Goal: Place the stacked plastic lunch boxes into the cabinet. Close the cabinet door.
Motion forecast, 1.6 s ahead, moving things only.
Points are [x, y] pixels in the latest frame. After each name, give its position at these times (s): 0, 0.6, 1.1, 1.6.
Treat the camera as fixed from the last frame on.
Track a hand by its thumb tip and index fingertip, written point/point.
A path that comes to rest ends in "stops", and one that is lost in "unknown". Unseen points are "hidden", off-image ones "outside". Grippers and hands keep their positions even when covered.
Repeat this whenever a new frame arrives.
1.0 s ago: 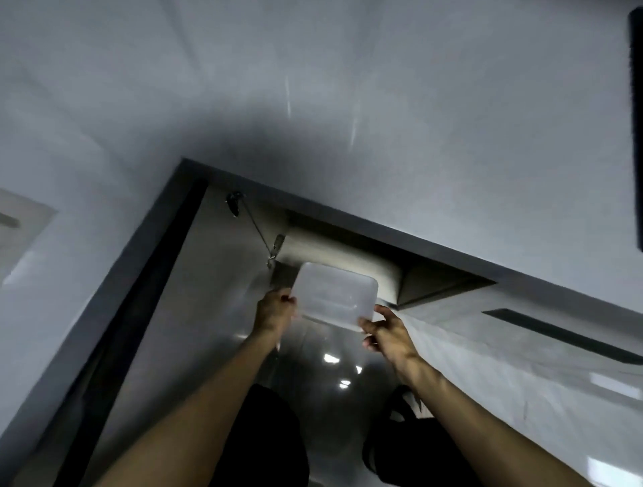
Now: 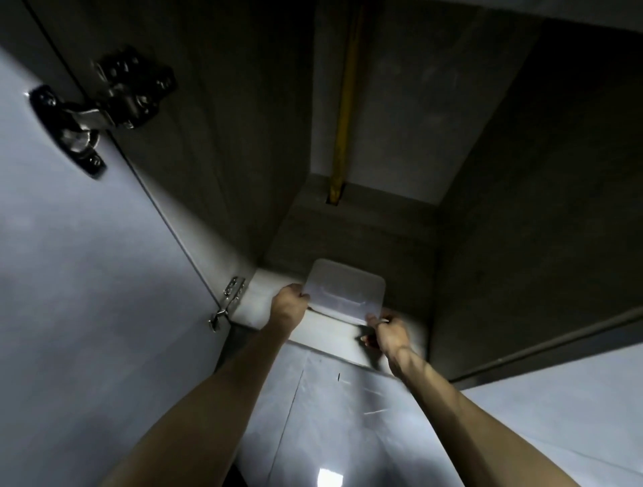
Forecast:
gray cabinet door: [90, 291] [90, 291] [53, 437] [88, 451]
left hand: [308, 298]/[306, 295] [201, 380]/[220, 361] unknown
right hand: [367, 316]/[371, 318] [401, 410]/[380, 428] unknown

